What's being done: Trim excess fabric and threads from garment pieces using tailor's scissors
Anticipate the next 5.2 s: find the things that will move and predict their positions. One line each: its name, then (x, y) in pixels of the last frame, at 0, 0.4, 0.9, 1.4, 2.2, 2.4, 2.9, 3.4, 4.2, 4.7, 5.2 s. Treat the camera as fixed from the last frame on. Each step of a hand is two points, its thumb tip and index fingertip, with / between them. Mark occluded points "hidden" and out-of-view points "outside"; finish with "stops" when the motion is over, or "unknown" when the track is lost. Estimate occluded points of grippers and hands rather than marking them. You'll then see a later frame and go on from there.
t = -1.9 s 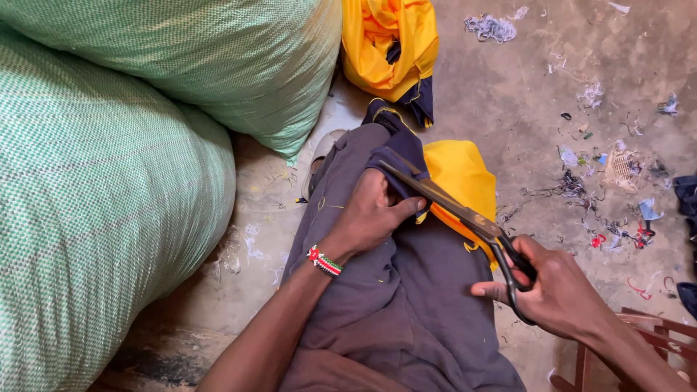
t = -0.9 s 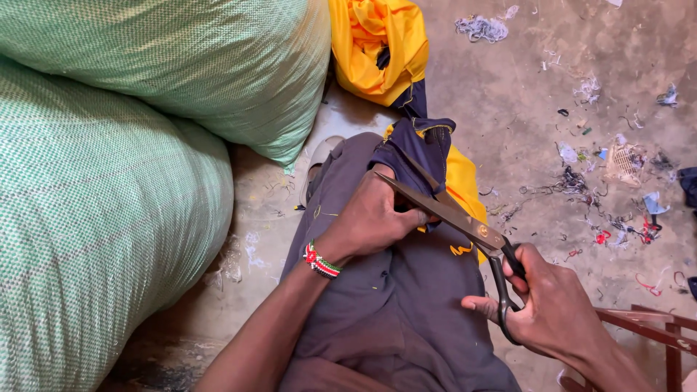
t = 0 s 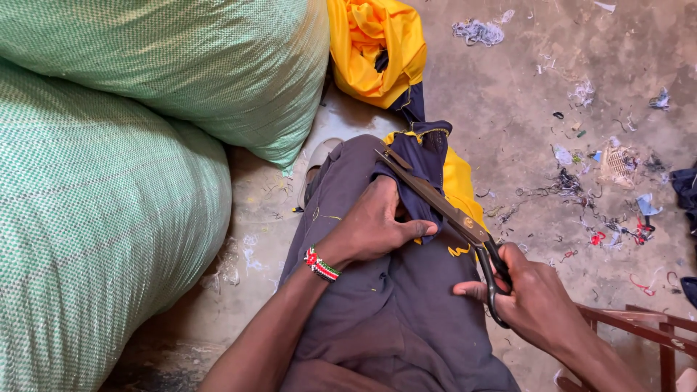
large black-handled tailor's scissors: (466, 223) (462, 220) (477, 181) (578, 109) (502, 208) (482, 184) (430, 161) (470, 185) (458, 164) (487, 173) (500, 203)
yellow and navy collared shirt: (438, 176) (437, 175) (407, 172) (436, 127) (398, 226) (390, 236) (391, 227) (405, 234) (407, 224) (400, 224) (420, 242)
left hand: (429, 230)/(399, 216) (423, 239)/(413, 217) (349, 172)/(345, 151) (312, 3)/outside (320, 242)/(322, 241) (289, 274)/(286, 277) (362, 180)/(367, 154) (363, 160)/(366, 160) (361, 151)/(366, 150) (342, 160)/(338, 158) (353, 216)/(325, 231)
right hand: (461, 295)/(504, 282) (456, 295)/(498, 275) (474, 241)/(498, 232) (540, 184)/(558, 172) (518, 280)/(506, 264) (481, 241)/(500, 242) (438, 222)/(471, 215) (479, 252)/(517, 232) (529, 209)/(538, 180) (502, 240)/(512, 239) (527, 270)/(527, 255)

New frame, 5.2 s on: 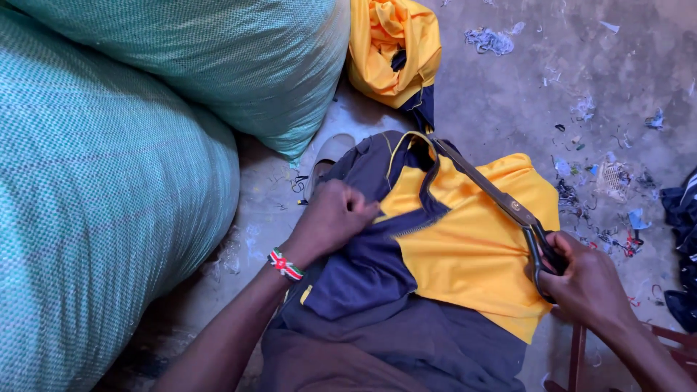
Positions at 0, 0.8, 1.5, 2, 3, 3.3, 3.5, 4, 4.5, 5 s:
large black-handled tailor's scissors: (515, 208) (479, 213) (429, 132) (516, 115) (517, 150) (522, 131) (540, 181) (568, 230) (568, 230) (558, 211)
yellow and navy collared shirt: (441, 242) (426, 243) (427, 238) (431, 237) (440, 245) (435, 239) stops
left hand: (373, 212)/(346, 226) (378, 174)/(382, 174) (342, 140)/(339, 125) (410, 208)/(416, 205) (464, 184)/(464, 183) (457, 173)/(463, 176) (460, 178)/(464, 178) (460, 176)/(463, 179) (459, 174)/(462, 177) (451, 178)/(456, 181)
right hand: (538, 275)/(539, 261) (507, 265)/(540, 257) (417, 193)/(434, 190) (474, 155)/(493, 152) (477, 190)/(493, 182) (493, 194)/(508, 190) (532, 236)/(556, 240) (580, 290)/(628, 287) (585, 289)/(628, 278) (613, 259)/(628, 252)

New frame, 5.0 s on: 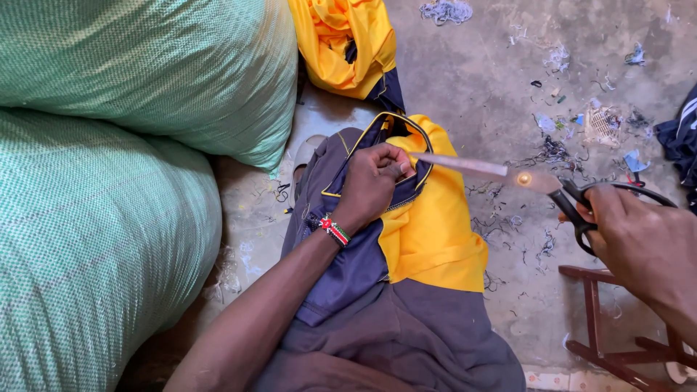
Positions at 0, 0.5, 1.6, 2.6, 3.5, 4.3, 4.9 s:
large black-handled tailor's scissors: (524, 179) (397, 80) (534, 213) (499, 205) (490, 201) (544, 253) (544, 243)
yellow and navy collared shirt: (401, 229) (382, 223) (450, 179) (450, 176) (438, 165) (445, 172) (441, 171)
left hand: (403, 165)/(408, 167) (309, 180)/(297, 188) (362, 202)/(376, 188) (451, 204)/(469, 194) (453, 213)/(460, 212) (448, 210)/(451, 208) (434, 204)/(441, 203)
right hand: (587, 219)/(600, 209) (395, 147)/(423, 136) (510, 264)/(519, 259) (499, 262)/(502, 254) (490, 259)/(496, 250) (571, 310)/(589, 300) (567, 298)/(595, 287)

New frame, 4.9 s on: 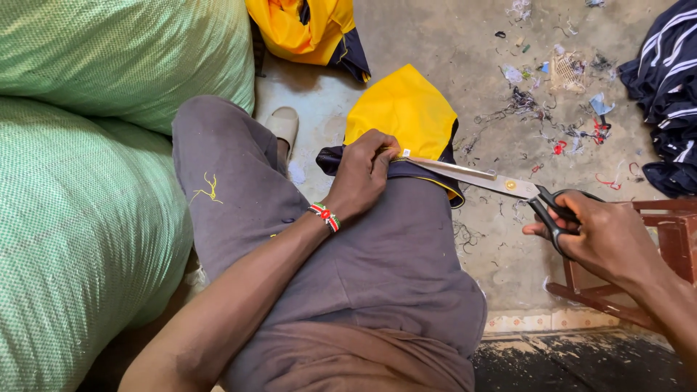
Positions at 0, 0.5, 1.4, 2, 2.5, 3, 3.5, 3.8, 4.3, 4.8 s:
large black-handled tailor's scissors: (510, 185) (504, 187) (528, 170) (540, 194) (525, 210) (519, 215) (508, 210) (514, 178) (525, 53) (413, 77)
yellow and navy collared shirt: (401, 128) (401, 131) (406, 140) (395, 125) (396, 115) (394, 114) (398, 121) (404, 136) (403, 129) (396, 134)
left hand: (388, 154)/(395, 151) (384, 160)/(388, 159) (284, 141)/(288, 142) (430, 167)/(446, 159) (429, 154)/(432, 152) (417, 160)/(425, 160) (438, 160)/(440, 147) (332, 134)/(324, 123) (316, 131)/(318, 126) (311, 147)/(305, 119)
right hand: (536, 235)/(561, 219) (556, 234)/(565, 221) (539, 221)/(571, 218) (536, 246)/(566, 249) (527, 262)/(549, 259) (524, 267)/(546, 258) (516, 259)/(537, 257) (492, 235)/(504, 220) (489, 116)/(509, 114) (416, 130)/(431, 126)

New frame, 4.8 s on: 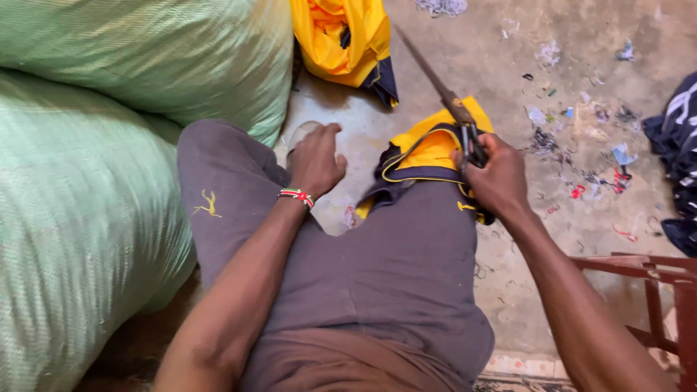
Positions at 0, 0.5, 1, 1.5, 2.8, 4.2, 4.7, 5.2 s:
large black-handled tailor's scissors: (456, 107) (517, 120) (535, 135) (491, 124) (389, 119) (393, 153) (407, 160) (388, 163)
yellow and navy collared shirt: (430, 158) (434, 165) (454, 151) (434, 155) (367, 158) (347, 169) (343, 160) (331, 157)
left hand: (346, 160)/(343, 132) (341, 177)/(358, 165) (433, 189)/(437, 189) (437, 196)/(427, 174) (272, 161)/(268, 159) (278, 185)/(280, 181) (279, 188)/(283, 188) (266, 193)/(270, 182)
right hand: (453, 158)/(467, 155) (498, 184)/(510, 173) (508, 193)/(522, 184) (486, 175)/(490, 169) (399, 173)/(419, 165) (467, 184)/(462, 156) (453, 205)/(487, 180) (455, 191)/(465, 159)

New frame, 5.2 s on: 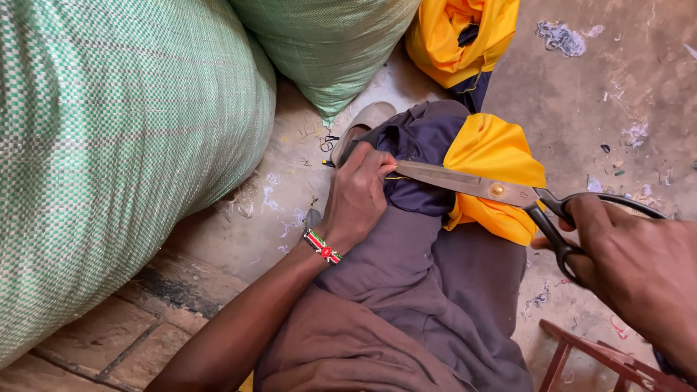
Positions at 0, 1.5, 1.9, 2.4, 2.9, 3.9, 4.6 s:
large black-handled tailor's scissors: (497, 191) (468, 102) (510, 101) (486, 106) (485, 107) (533, 174) (570, 183)
yellow and navy collared shirt: (460, 163) (458, 157) (469, 180) (470, 183) (471, 186) (471, 185) (490, 188)
left hand: (379, 170)/(392, 162) (416, 157)/(436, 98) (431, 157)/(453, 139) (441, 165)/(446, 154) (438, 139)/(435, 145) (424, 131)/(419, 134) (458, 172)/(464, 153)
right hand: (560, 249)/(586, 224) (442, 177)/(462, 171) (471, 159)/(488, 155) (458, 168)/(473, 164) (455, 166)/(469, 166) (576, 234)/(617, 220) (582, 255)/(628, 243)

